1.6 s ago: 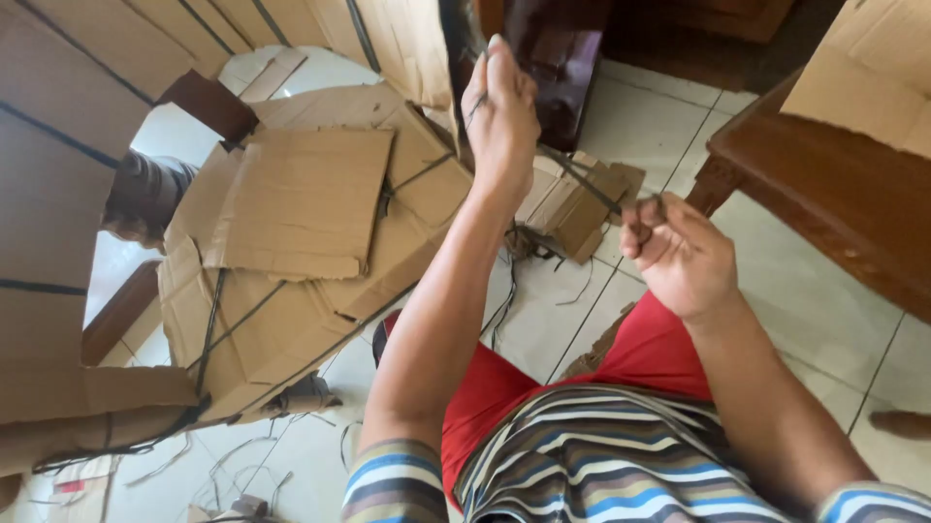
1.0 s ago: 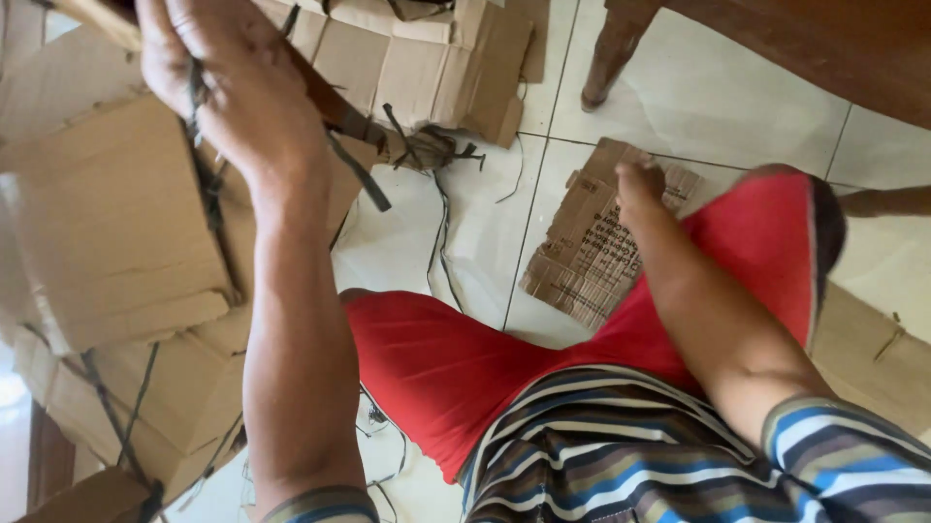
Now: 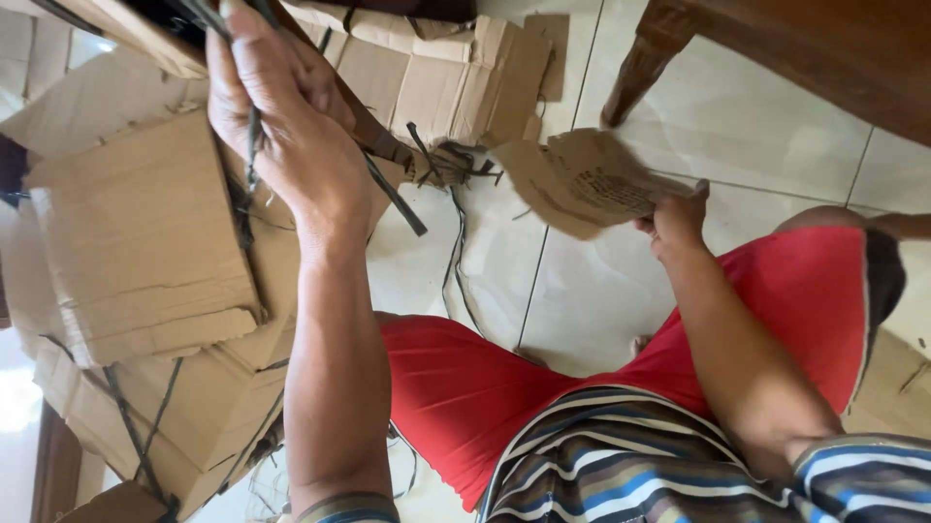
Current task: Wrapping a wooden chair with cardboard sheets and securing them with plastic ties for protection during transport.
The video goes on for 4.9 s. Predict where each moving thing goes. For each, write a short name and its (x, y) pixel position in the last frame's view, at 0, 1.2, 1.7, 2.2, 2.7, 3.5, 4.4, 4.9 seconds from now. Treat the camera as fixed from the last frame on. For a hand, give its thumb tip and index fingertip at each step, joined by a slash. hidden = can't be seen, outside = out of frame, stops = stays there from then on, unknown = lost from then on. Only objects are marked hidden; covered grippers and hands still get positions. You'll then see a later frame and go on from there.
torn printed cardboard sheet: (585, 183) (464, 67) (510, 13) (455, 153) (450, 167) outside outside outside
dark plastic tie string: (378, 177) (237, 54) (215, 96) (132, 114) (184, 127) (167, 140) (94, 152) (222, 55)
left hand: (237, 26)/(297, 85) (234, 31)/(317, 67) (193, 45)/(311, 79) (93, 77)/(228, 110) (110, 113)/(206, 150) (88, 135)/(189, 149) (49, 141)/(171, 158) (271, 97)/(284, 63)
right hand: (652, 195)/(679, 182) (503, 136)/(513, 33) (472, 156)/(481, 80) (469, 221)/(464, 162) (470, 221)/(469, 172) (482, 86)/(479, 14) (294, 89)/outside (257, 57)/outside

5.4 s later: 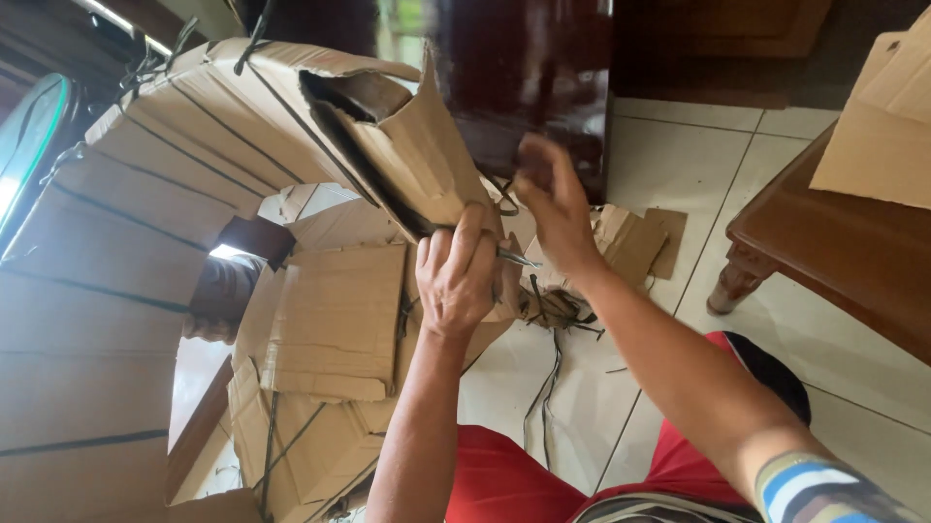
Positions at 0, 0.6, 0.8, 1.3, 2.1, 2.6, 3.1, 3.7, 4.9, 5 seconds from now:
torn printed cardboard sheet: (441, 174) (435, 167) (437, 172) (437, 168) (493, 191) (493, 191) (456, 183) (437, 156) (426, 189) (426, 189)
dark plastic tie string: (509, 250) (525, 226) (532, 236) (557, 275) (514, 234) (501, 263) (516, 267) (548, 235) (569, 231) (571, 227)
left hand: (500, 242)/(489, 245) (504, 226)/(499, 230) (510, 240)/(497, 241) (512, 227)/(504, 244) (617, 288)/(600, 295) (603, 303)/(583, 316) (489, 234)/(421, 223) (499, 203)/(468, 184) (516, 219)/(508, 223) (515, 218)/(504, 225)
right hand: (519, 180)/(524, 137) (549, 178)/(532, 201) (609, 265)/(580, 278) (633, 399)/(628, 362) (580, 256)/(570, 201) (562, 280)/(540, 226) (523, 283)/(522, 312) (574, 265)/(568, 307) (606, 232)/(596, 200) (613, 230)/(599, 197)

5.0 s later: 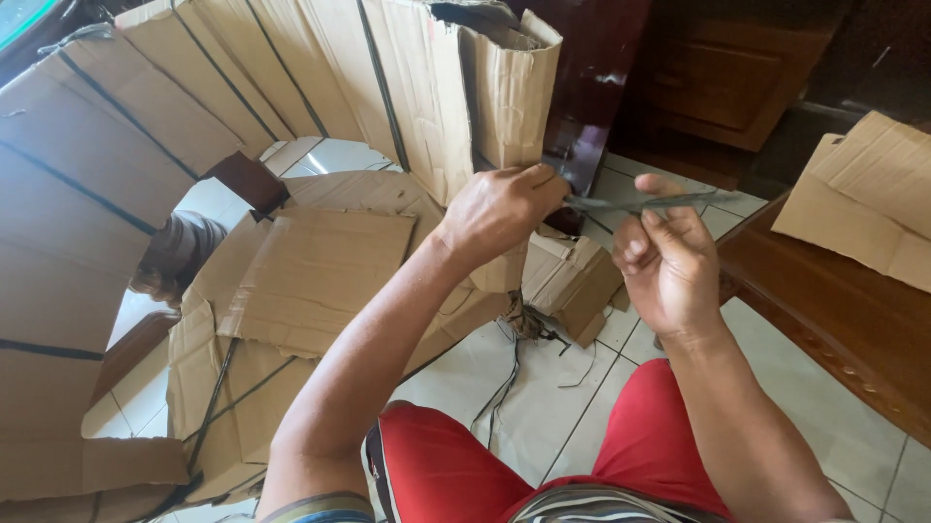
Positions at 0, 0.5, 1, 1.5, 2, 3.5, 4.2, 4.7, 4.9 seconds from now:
dark plastic tie string: (611, 205) (571, 181) (591, 210) (582, 203) (554, 200) (531, 192) (515, 189) (528, 204) (519, 199)
left hand: (562, 189)/(547, 196) (552, 153)/(557, 181) (565, 221)/(554, 205) (567, 208)/(557, 197) (535, 185)/(524, 181) (537, 182)/(524, 196) (513, 146)/(532, 188) (498, 169)/(502, 143) (547, 235)/(530, 204)
right hand: (648, 211)/(642, 182) (619, 261)/(617, 247) (613, 238)/(604, 251) (611, 190)/(604, 206) (606, 226)/(595, 227) (570, 208)/(560, 140) (533, 197)/(524, 198) (537, 205)/(522, 212) (531, 206)/(522, 219)

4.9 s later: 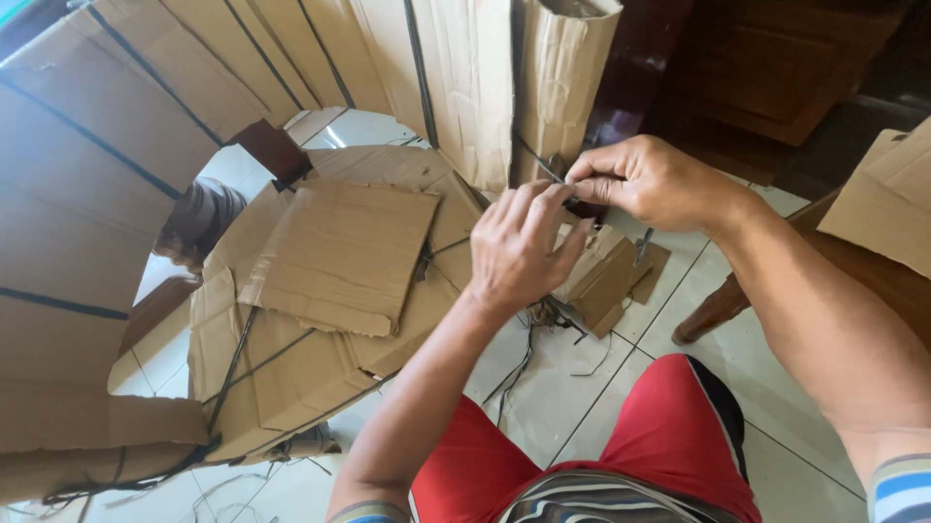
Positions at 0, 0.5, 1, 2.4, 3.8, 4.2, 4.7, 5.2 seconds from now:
dark plastic tie string: (559, 179) (568, 184) (564, 145) (572, 166) (574, 155) (565, 165) (571, 147) (575, 162)
left hand: (586, 218)/(572, 183) (545, 216)/(531, 232) (541, 179)/(499, 220) (614, 222)/(613, 253) (573, 174)/(581, 198) (556, 178)/(560, 184) (559, 183)/(565, 192) (568, 189)/(575, 177)
right hand: (570, 186)/(559, 199) (598, 178)/(585, 170) (682, 120)/(673, 161) (603, 229)/(584, 242) (602, 203)/(601, 226) (558, 229)/(555, 245) (677, 150)/(662, 185) (630, 181)/(625, 196)

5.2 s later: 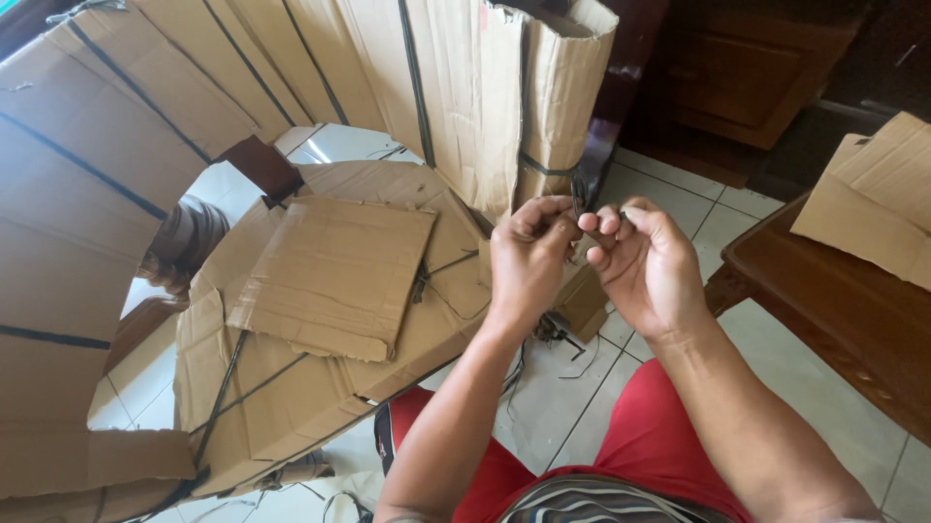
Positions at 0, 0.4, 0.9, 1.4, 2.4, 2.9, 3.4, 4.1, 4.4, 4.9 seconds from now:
dark plastic tie string: (576, 189) (578, 183) (572, 176) (568, 171) (559, 180) stops
left hand: (569, 216)/(577, 204) (579, 200)/(583, 207) (545, 202)/(564, 202) (558, 209)/(569, 187) (576, 200)/(579, 201) (554, 200)/(562, 198) (546, 205)/(529, 188) (546, 210)/(521, 184) (548, 205)/(519, 188) (542, 205)/(511, 192)
right hand: (633, 209)/(628, 224) (642, 175)/(624, 176) (610, 156)/(597, 177) (604, 138)/(586, 146) (575, 227)/(564, 187) (598, 213)/(570, 177) (590, 208)/(565, 179) (574, 199)/(567, 185) (591, 182)/(576, 184) (593, 182)/(580, 181)

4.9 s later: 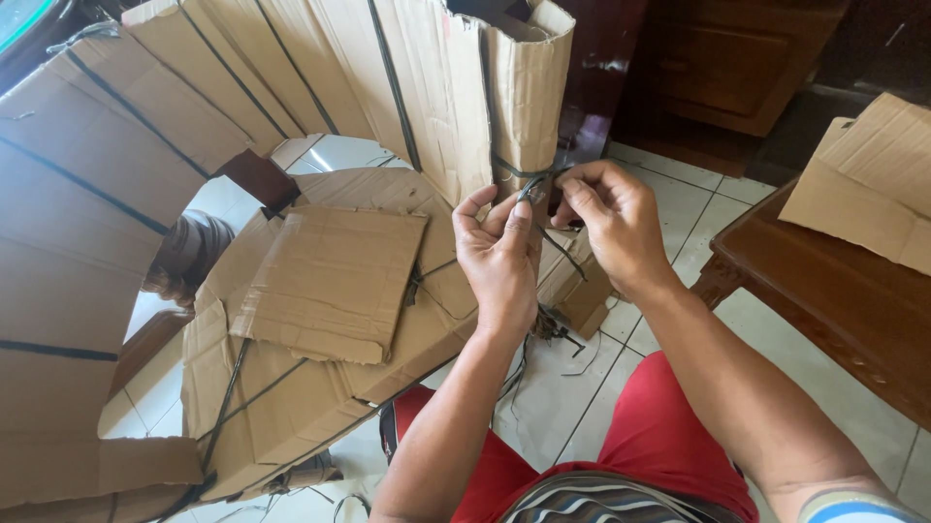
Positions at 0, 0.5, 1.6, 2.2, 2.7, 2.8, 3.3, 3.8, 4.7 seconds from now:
left hand: (522, 205)/(492, 193) (538, 208)/(510, 190) (529, 208)/(502, 200) (534, 211)/(512, 202) (524, 219)/(515, 207) (527, 220)/(521, 212) (524, 212)/(516, 200) (543, 248)/(545, 203) (504, 217)/(529, 223)
right hand: (569, 181)/(557, 180) (553, 208)/(553, 187) (544, 206)/(538, 191) (558, 205)/(557, 195) (575, 179)/(569, 191) (572, 181)/(568, 193) (554, 238)/(551, 214) (539, 294)/(534, 318) (657, 234)/(624, 252)

